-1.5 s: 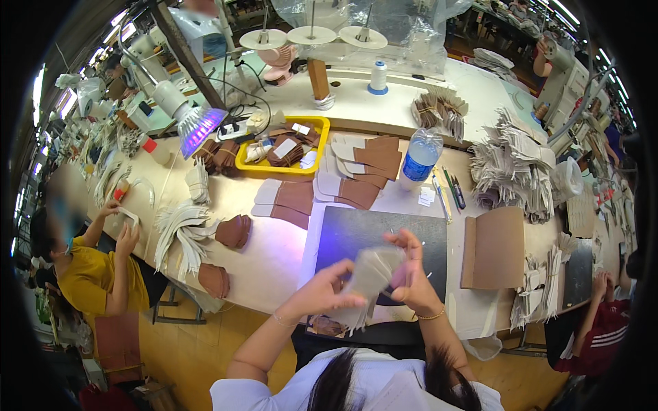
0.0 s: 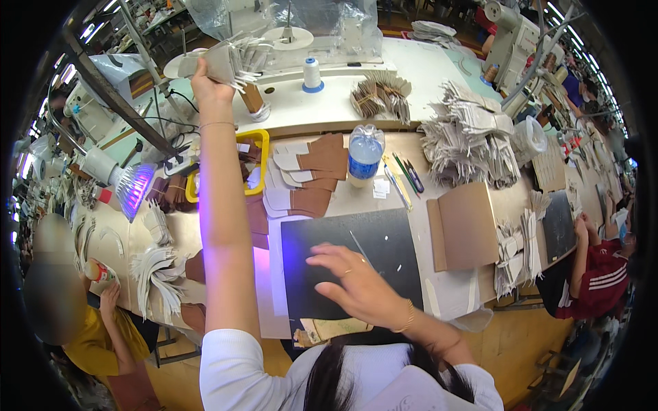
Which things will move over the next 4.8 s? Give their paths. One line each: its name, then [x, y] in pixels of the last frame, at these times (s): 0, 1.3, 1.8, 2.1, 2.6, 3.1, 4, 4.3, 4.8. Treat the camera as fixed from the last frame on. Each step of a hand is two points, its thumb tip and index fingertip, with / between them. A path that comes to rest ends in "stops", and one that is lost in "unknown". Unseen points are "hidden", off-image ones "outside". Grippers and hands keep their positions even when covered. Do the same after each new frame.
banded bundle of grey fabric pieces: [228, 64] [235, 47] [283, 95] [295, 101] [273, 99] [273, 99] [273, 99] [286, 101] [272, 107]
white thread spool with blue base: [311, 75] [311, 75] [311, 75] [311, 75] [312, 69] outside [186, 54] stops
left hand: [200, 57]/[208, 50] [223, 36]/[228, 35] [286, 86]/[280, 87] [293, 97]/[292, 91] [320, 77]/[318, 61] outside [307, 88]/[312, 67] [309, 120]/[308, 109] [300, 130]/[299, 108]
right hand: [318, 297]/[310, 269] [325, 305]/[324, 283] [324, 306]/[322, 285] [326, 307]/[323, 284] [344, 297]/[339, 273] [339, 313]/[331, 286] [328, 308]/[328, 286] stops

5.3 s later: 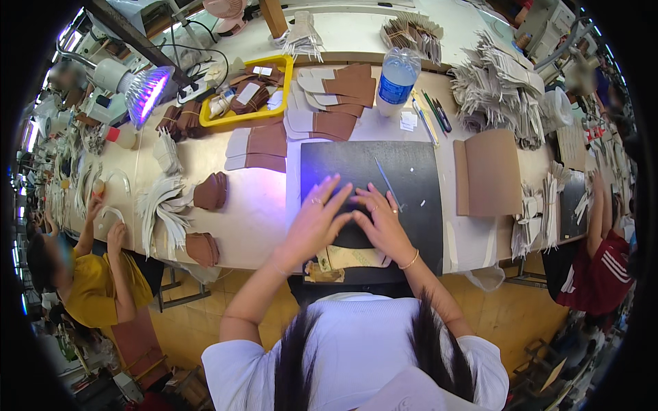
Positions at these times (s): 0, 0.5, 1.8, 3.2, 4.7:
thin silver-blue marking pen: [387, 183] [387, 183] [394, 162] hidden [565, 212]
cream curved pattern template: [355, 258] [355, 258] [355, 258] [366, 197] [319, 139]
thick stack of off-white fabric pieces: [549, 214] [549, 214] [549, 214] [549, 214] [542, 198]
left hand: [348, 220]/[348, 186] [327, 85]/[318, 63] [339, 44]/[327, 12] [359, 210]/[361, 194] [332, 157]/[334, 143]
right hand: [352, 216]/[352, 202] [386, 194]/[392, 176] [385, 194]/[389, 175] [373, 137]/[375, 134] [537, 210]/[550, 202]

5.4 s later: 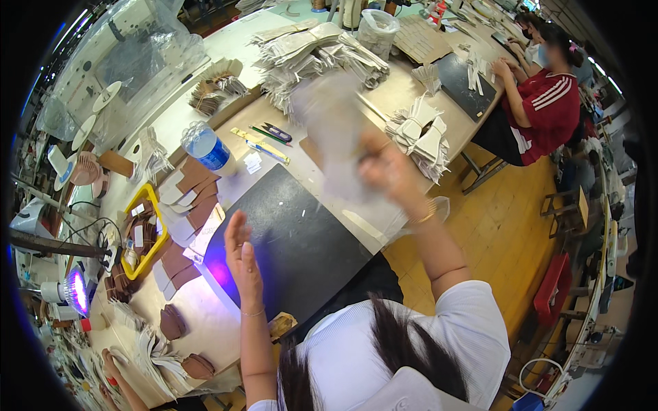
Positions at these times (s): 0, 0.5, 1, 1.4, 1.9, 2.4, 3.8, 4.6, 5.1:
thin silver-blue marking pen: [377, 159] [286, 233] [310, 194] [334, 154] [285, 209] [294, 227] [260, 237] [274, 234] [280, 246]
thick stack of off-white fabric pieces: [334, 134] [277, 266] [286, 279] [234, 301] [273, 265] [270, 264] [264, 273] [266, 274] [272, 285]
yellow rubber band: hidden [262, 262] [271, 243] [312, 164] [293, 176] stops
small stack of mottled white fabric pieces: hidden hidden hidden hidden hidden [282, 284] [221, 261] stops
left hand: [248, 242]/[233, 214] [267, 260]/[269, 249] [285, 282]/[275, 257] [228, 317]/[241, 280] [260, 268]/[261, 251] [258, 271]/[259, 251] [259, 291]/[251, 267] [279, 290]/[273, 283] [288, 309]/[277, 299]
right hand: [360, 164]/[354, 131] [278, 254]/[270, 246] [284, 214]/[285, 210] [316, 164]/[318, 162] [272, 235]/[263, 218] [295, 262]/[306, 248] [252, 275]/[234, 262] [268, 274]/[247, 257] [277, 285]/[266, 270]

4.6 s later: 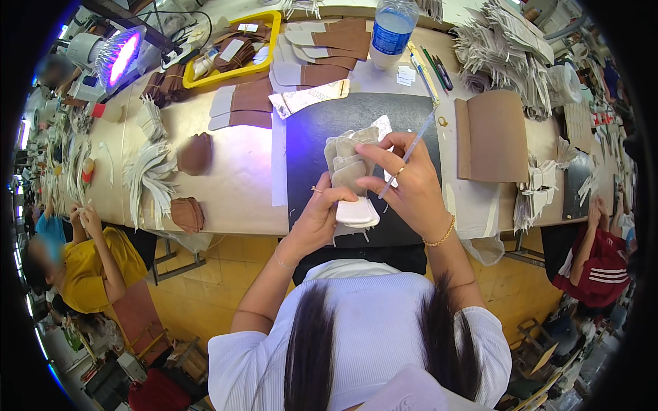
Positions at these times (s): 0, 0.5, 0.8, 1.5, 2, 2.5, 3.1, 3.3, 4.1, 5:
thin silver-blue marking pen: [406, 155] [399, 169] [425, 180] [405, 166] [405, 198] [417, 177] [423, 192] [466, 185] [427, 191] [418, 179]
thick stack of off-white fabric pieces: [352, 180] [348, 195] [341, 193] [350, 195] [349, 195] [345, 195] [343, 194] [339, 192] [345, 183] [344, 187]
left hand: [348, 204]/[356, 194] [346, 229]/[345, 212] [325, 194]/[334, 168] [351, 218]/[317, 158] [345, 219]/[340, 187] [343, 230]/[340, 210] [326, 220]/[325, 206] [329, 203]/[321, 189] [344, 211]/[325, 179] [348, 222]/[346, 196]
right hand: [362, 183]/[362, 152] [360, 200]/[367, 179] [389, 184]/[393, 164] [354, 194]/[360, 159] [360, 231]/[357, 215] [364, 194]/[374, 176] [387, 197]/[396, 187] [434, 185]/[446, 177] [363, 206]/[368, 176] [360, 198]/[361, 179]

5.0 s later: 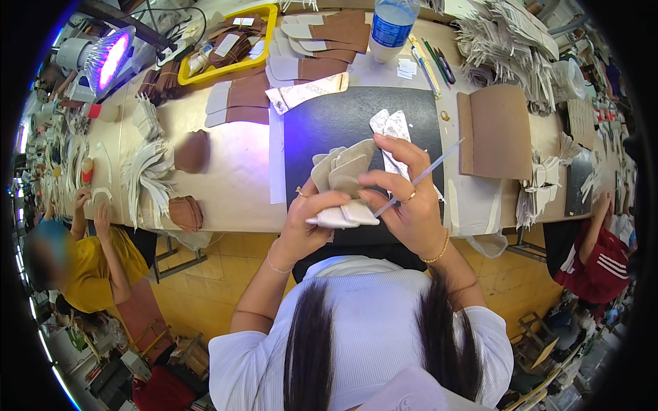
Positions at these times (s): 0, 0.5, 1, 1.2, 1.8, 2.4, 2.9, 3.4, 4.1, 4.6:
thin silver-blue marking pen: [419, 177] [426, 172] [411, 178] [409, 179] [447, 131] [411, 178] [413, 195] [424, 201] [440, 159] [414, 204]
thick stack of off-white fabric pieces: [343, 185] [343, 200] [343, 199] [336, 197] [333, 196] [343, 203] [335, 203] [338, 204] [331, 194] [330, 198]
small stack of mottled white fabric pieces: [395, 144] [395, 144] [395, 144] [395, 144] [405, 158] [399, 156] stops
left hand: [348, 220]/[345, 194] [352, 232]/[355, 212] [352, 229]/[351, 209] [329, 227]/[325, 208] [335, 214]/[314, 172] [348, 233]/[351, 216] [320, 222]/[313, 210] [326, 218]/[326, 194] [326, 218]/[328, 190] [335, 218]/[318, 181]
right hand: [359, 196]/[360, 178] [364, 186]/[370, 157] [355, 207]/[368, 194] [360, 209]/[374, 194] [416, 135]/[428, 111] [353, 200]/[351, 184] [368, 212]/[375, 202] [386, 206]/[395, 198] [391, 171]/[397, 144] [352, 213]/[358, 204]

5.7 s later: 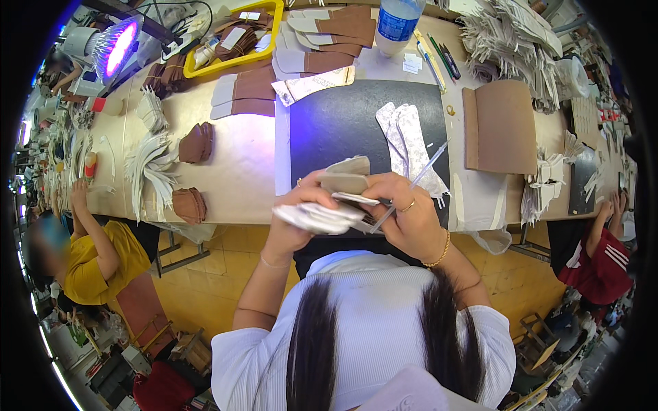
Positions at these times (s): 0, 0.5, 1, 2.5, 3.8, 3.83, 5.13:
thin silver-blue marking pen: [409, 187] [428, 194] [483, 164] [449, 132] [449, 148] [447, 151] [413, 143]
thick stack of off-white fabric pieces: [331, 199] [336, 197] [298, 192] [336, 180] [313, 176] [312, 175] [313, 149]
small stack of mottled white fabric pieces: [407, 147] [407, 147] [407, 147] [407, 147] [409, 156] [409, 157] [390, 146]
left hand: [335, 224]/[331, 207] [340, 221]/[338, 196] [288, 206]/[278, 179] [331, 162]/[338, 143] [333, 179]/[322, 160] [334, 180]/[322, 160] [385, 168]/[373, 147]
right hand: [362, 205]/[361, 194] [379, 198]/[374, 192] [452, 152]/[457, 145] [416, 125]/[429, 108] [409, 150]/[427, 138] [409, 152]/[428, 139] [382, 145]/[394, 134]

